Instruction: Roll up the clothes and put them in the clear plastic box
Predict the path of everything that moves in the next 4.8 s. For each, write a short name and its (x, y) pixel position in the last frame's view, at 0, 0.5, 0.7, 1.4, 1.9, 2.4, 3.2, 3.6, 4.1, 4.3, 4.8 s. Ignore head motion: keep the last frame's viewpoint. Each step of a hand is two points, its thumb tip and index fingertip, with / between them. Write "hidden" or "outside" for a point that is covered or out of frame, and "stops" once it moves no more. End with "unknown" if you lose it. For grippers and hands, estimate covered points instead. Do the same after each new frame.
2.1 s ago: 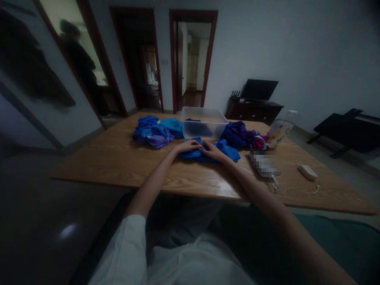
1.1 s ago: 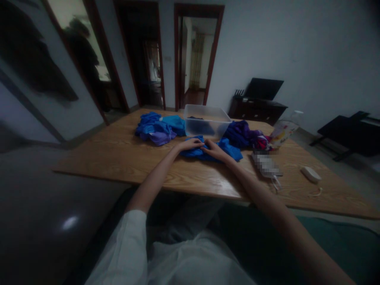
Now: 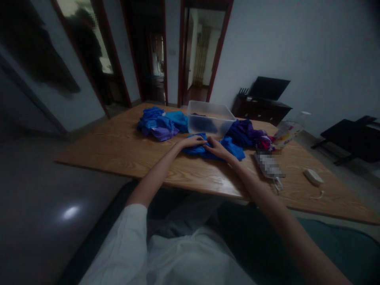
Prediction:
left hand: (208, 142)/(205, 144) (208, 142)/(204, 144) (208, 143)/(204, 145) (207, 143)/(204, 145) (208, 142)/(204, 145) (207, 140)/(205, 143) (206, 139)/(204, 142) (202, 139)/(206, 135) (203, 140)/(205, 138) (205, 136)/(206, 139) (209, 140)/(204, 142)

